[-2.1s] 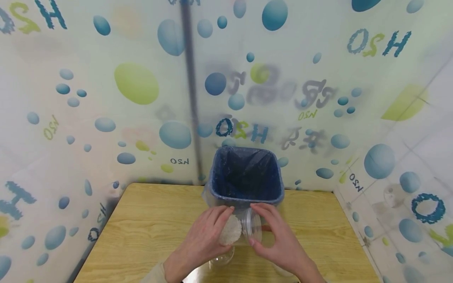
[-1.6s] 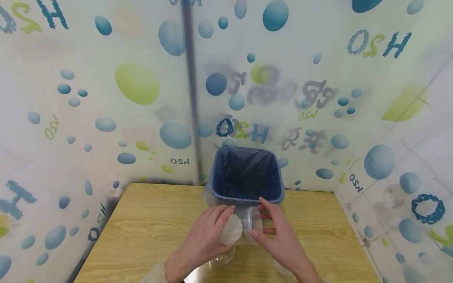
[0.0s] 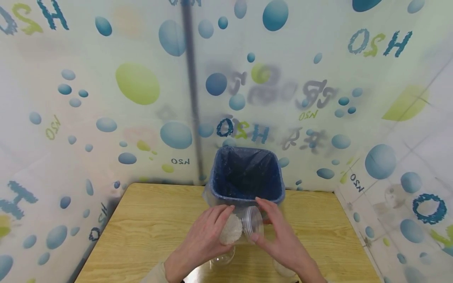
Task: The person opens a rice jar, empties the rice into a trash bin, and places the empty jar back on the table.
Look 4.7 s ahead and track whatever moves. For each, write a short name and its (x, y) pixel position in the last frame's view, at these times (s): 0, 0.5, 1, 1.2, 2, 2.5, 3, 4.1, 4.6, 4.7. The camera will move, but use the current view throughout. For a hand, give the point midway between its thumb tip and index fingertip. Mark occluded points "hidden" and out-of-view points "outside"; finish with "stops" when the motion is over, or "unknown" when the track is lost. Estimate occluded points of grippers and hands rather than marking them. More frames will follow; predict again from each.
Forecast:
clear plastic jar lid: (255, 224) (256, 225) (255, 226) (254, 227) (254, 226) (254, 227) (255, 226) (269, 241) (259, 254) (256, 256)
left hand: (230, 226) (230, 226) (229, 226) (229, 226) (228, 226) (228, 227) (228, 227) (220, 223) (215, 221) (215, 221)
right hand: (249, 217) (248, 217) (247, 223) (248, 225) (247, 220) (247, 225) (247, 220) (256, 237) (250, 254) (247, 256)

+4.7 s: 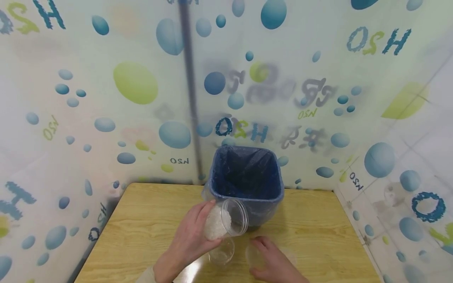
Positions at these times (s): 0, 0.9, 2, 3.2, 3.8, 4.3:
clear plastic rice jar: (224, 220) (224, 221) (222, 217) (213, 211) (214, 204) (213, 188)
left hand: (214, 221) (214, 221) (212, 218) (204, 213) (205, 205) (204, 188)
right hand: (247, 256) (244, 263) (261, 241) (277, 185) stops

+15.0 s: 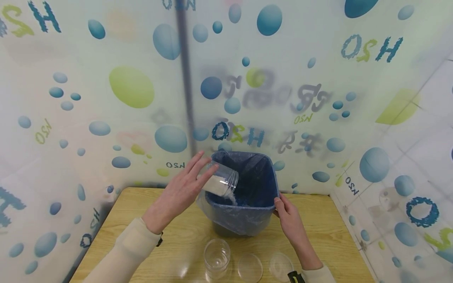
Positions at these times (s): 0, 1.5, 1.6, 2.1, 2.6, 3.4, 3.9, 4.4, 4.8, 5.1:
left hand: (203, 174) (202, 173) (203, 173) (205, 175) (208, 176) (211, 178) (210, 172) (212, 174) (211, 172) (210, 170)

